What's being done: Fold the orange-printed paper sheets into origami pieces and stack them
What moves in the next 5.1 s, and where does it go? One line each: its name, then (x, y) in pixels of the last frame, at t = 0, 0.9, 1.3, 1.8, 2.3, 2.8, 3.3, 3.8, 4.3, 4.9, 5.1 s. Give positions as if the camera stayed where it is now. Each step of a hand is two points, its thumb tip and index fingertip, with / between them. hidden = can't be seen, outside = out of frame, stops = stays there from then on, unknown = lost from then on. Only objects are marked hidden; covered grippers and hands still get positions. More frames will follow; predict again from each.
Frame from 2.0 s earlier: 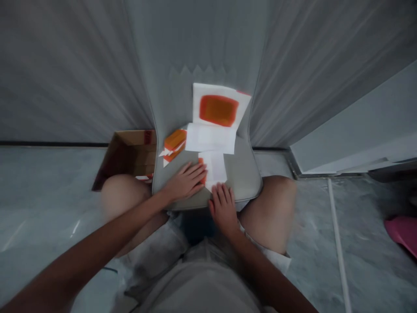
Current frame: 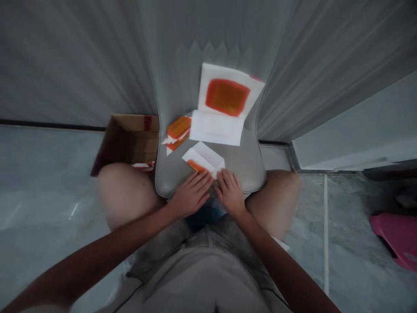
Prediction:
left hand: (206, 191)/(214, 175) (200, 186)/(208, 171) (207, 196)/(215, 181) (205, 193)/(212, 178) (196, 177)/(204, 165) (203, 180)/(211, 169) (196, 162)/(190, 154) (199, 152)/(195, 156) (198, 153)/(198, 150) (196, 154)/(200, 152) (198, 155)/(201, 152)
right hand: (215, 186)/(217, 171) (212, 188)/(211, 174) (213, 189)/(211, 175) (214, 189)/(212, 175) (213, 189)/(212, 174) (213, 189)/(210, 175) (213, 189)/(211, 174) (212, 173)/(207, 168) (204, 167)/(203, 160) stops

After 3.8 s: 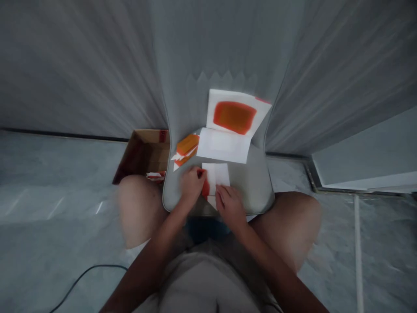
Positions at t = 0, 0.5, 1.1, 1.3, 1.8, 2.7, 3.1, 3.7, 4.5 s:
left hand: (205, 169)/(202, 172) (204, 171)/(204, 167) (203, 171)/(207, 169) (204, 172)/(208, 169) (207, 174)/(210, 173) (211, 171)/(210, 173) (214, 171)/(212, 173) stops
right hand: (217, 193)/(213, 186) (210, 184)/(209, 177) (210, 183)/(210, 176) (211, 182)/(210, 176) (214, 165)/(216, 164) (211, 171)/(213, 169) (214, 167)/(217, 169) (213, 165)/(213, 169) (213, 167)/(212, 170)

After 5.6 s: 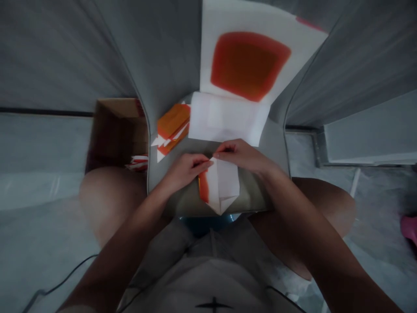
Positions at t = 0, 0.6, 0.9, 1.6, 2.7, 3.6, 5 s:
orange and white folded paper: (219, 183) (217, 185) (218, 184) (216, 184) (218, 174) (216, 186) (219, 196)
left hand: (213, 162)/(209, 169) (212, 164)/(209, 172) (214, 164)/(208, 172) (208, 171)/(208, 174) (213, 159)/(209, 154) (216, 157)/(215, 158) (219, 168)/(217, 166)
right hand: (212, 154)/(215, 159) (211, 158)/(213, 160) (212, 156)/(213, 159) (212, 156)/(213, 159) (224, 154)/(221, 149) (223, 167)/(216, 162) (218, 170)/(221, 168)

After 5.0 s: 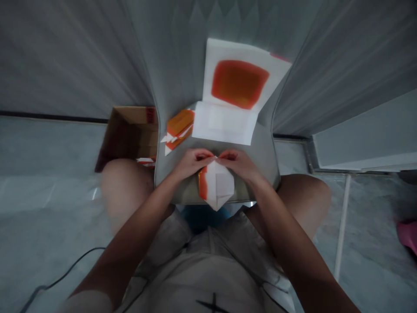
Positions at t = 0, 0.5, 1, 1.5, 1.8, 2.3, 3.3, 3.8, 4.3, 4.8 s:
right hand: (216, 160)/(218, 160) (215, 161)/(218, 161) (218, 162)/(218, 164) (218, 162)/(219, 165) (218, 160)/(219, 167) (220, 160)/(223, 168) (229, 163)/(224, 151) (220, 161)/(218, 161) (218, 158)/(217, 161) (217, 157)/(218, 160)

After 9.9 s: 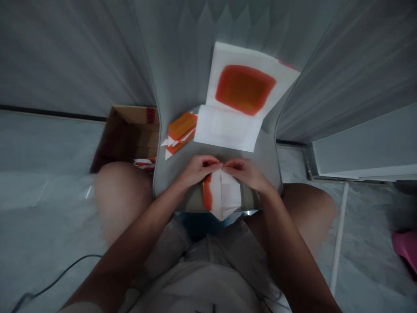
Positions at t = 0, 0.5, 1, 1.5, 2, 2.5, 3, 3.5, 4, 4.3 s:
orange and white folded paper: (222, 192) (223, 189) (222, 176) (211, 186) (210, 190) (211, 190) (217, 187) (217, 177) stops
left hand: (224, 165)/(222, 166) (219, 161)/(215, 165) (207, 154)/(205, 158) (188, 175)/(182, 170) (192, 191)/(197, 183) (193, 204)/(199, 188) (197, 196)/(202, 191) (202, 177)/(204, 170) (205, 186)/(217, 178) (210, 190)/(215, 180)
right hand: (222, 167)/(222, 169) (229, 171)/(228, 175) (242, 160)/(238, 159) (232, 192)/(230, 180) (223, 206)/(222, 193) (228, 205)/(222, 198) (236, 198)/(229, 192) (236, 180)/(233, 174) (234, 186)/(228, 174) (229, 187)/(227, 176)

